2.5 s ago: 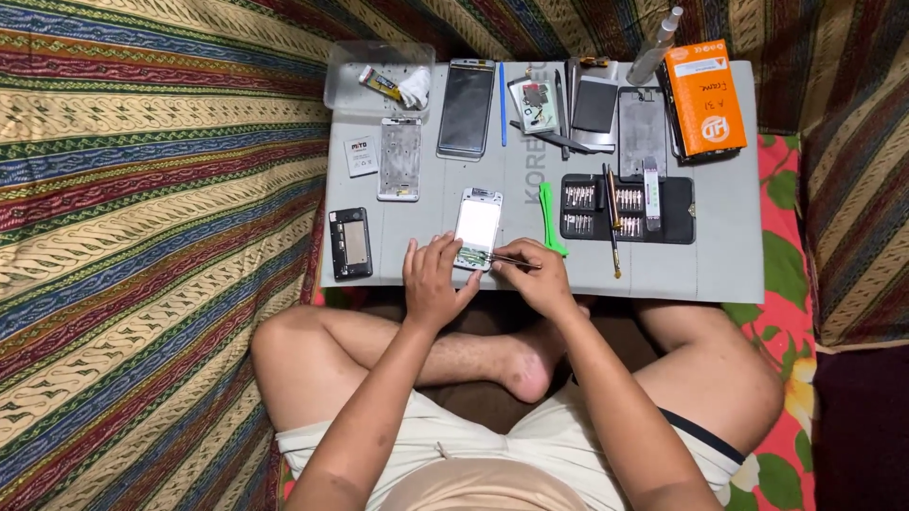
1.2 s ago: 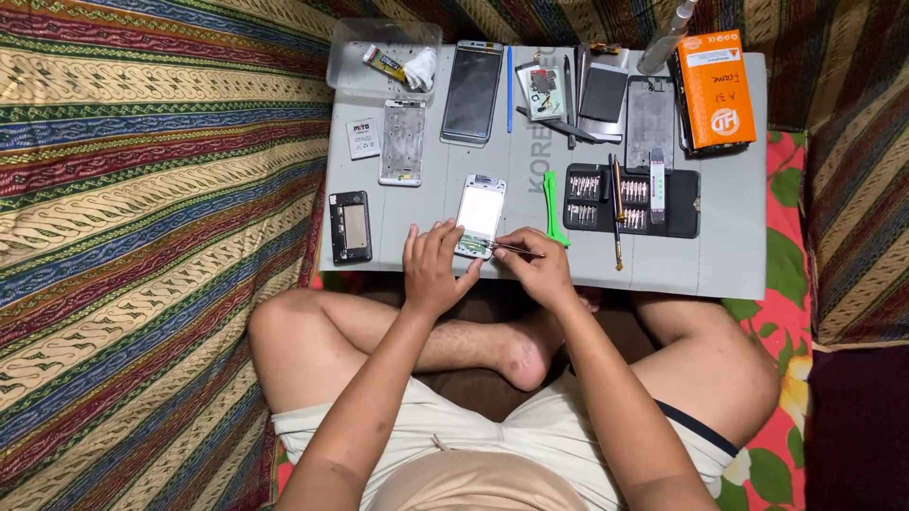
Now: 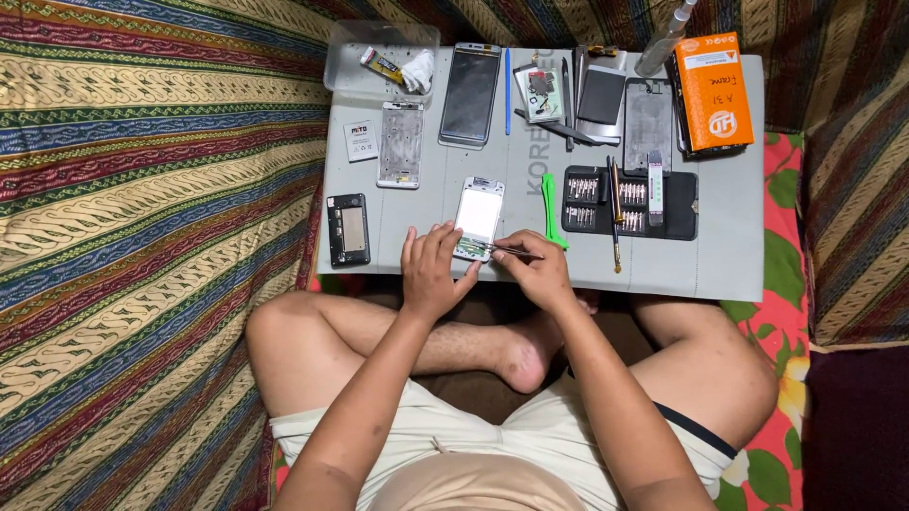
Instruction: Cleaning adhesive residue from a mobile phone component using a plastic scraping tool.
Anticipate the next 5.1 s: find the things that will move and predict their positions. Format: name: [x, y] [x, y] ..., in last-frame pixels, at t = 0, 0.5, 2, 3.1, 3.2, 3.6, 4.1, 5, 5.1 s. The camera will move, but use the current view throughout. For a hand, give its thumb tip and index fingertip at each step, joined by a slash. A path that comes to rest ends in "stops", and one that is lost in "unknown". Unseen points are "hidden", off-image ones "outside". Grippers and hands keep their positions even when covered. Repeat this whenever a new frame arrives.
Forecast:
left hand: [479, 262]/[461, 232] [479, 262]/[460, 232] [450, 267]/[455, 232] [456, 232]/[459, 213] [457, 230]/[461, 212] [465, 210]/[473, 192] [460, 215]/[475, 194] [456, 221]/[471, 199] [454, 223]/[471, 198]

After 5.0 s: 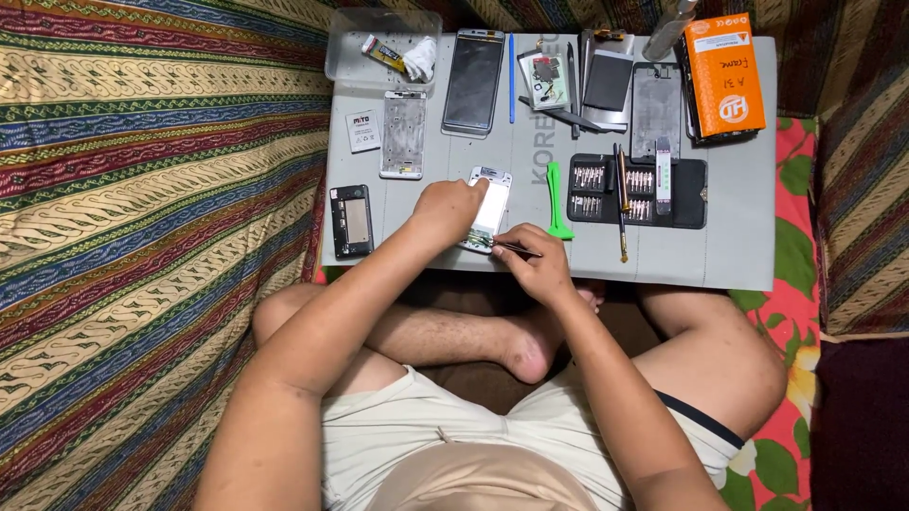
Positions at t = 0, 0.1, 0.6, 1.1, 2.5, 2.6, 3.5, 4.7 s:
left hand: [457, 212]/[473, 190] [455, 214]/[472, 189] [453, 216]/[470, 189] [453, 212]/[469, 188] [465, 256]/[456, 226] [465, 256]/[455, 224] [465, 256]/[456, 225] [462, 248]/[453, 224]

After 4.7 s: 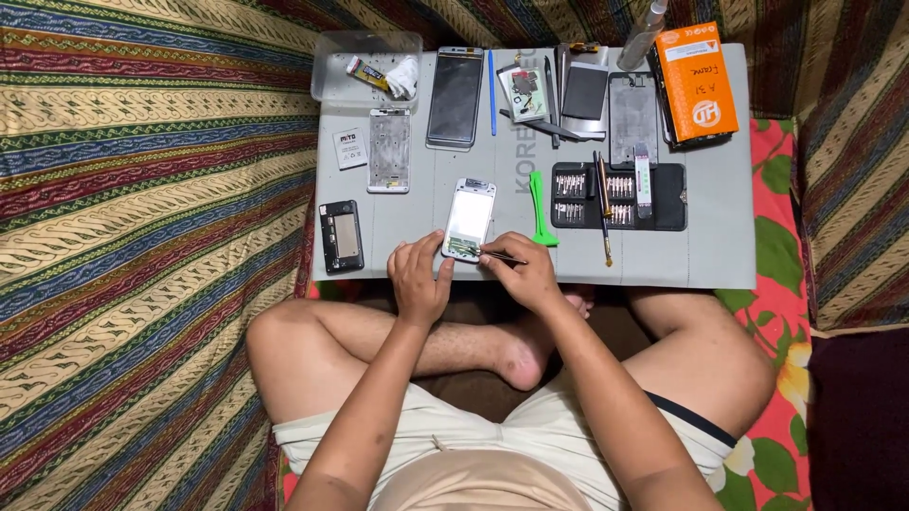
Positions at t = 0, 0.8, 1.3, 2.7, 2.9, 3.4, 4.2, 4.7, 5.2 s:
left hand: [453, 258]/[444, 236] [452, 246]/[442, 232] [448, 231]/[441, 224] [433, 219]/[436, 226] [437, 222]/[437, 223] [434, 229]/[437, 227] [442, 275]/[437, 244] [453, 255]/[437, 243] [447, 242]/[438, 243]

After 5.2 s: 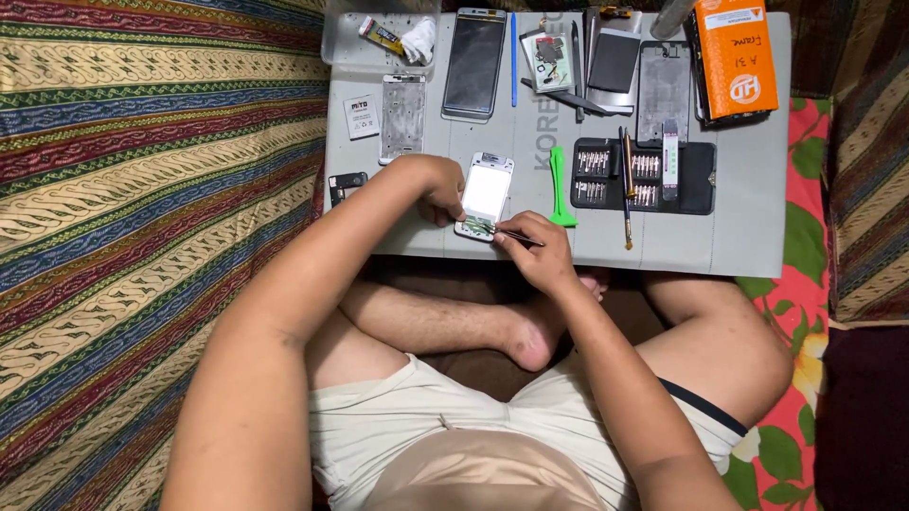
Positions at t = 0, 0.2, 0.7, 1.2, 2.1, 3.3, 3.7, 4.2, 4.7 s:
thin dark scraping tool: [518, 237] [518, 236] [516, 238] [517, 237] [514, 235] [534, 223] [513, 229] stops
right hand: [497, 237]/[498, 231] [496, 236]/[497, 231] [495, 236]/[495, 233] [495, 233]/[494, 229] [493, 232]/[490, 228] [513, 228]/[515, 214] [487, 233]/[490, 217] [484, 232]/[483, 225] [484, 231]/[484, 224]

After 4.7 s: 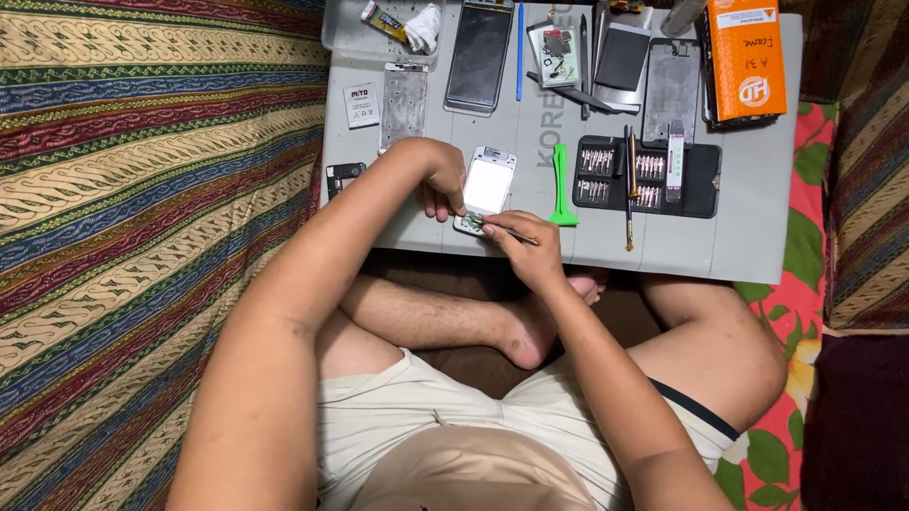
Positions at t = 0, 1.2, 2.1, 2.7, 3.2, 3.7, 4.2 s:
right hand: [486, 229]/[486, 222] [484, 228]/[484, 222] [492, 226]/[491, 223] [489, 226]/[488, 222] [496, 224]/[497, 207] [490, 227]/[487, 218] [488, 228]/[484, 225]

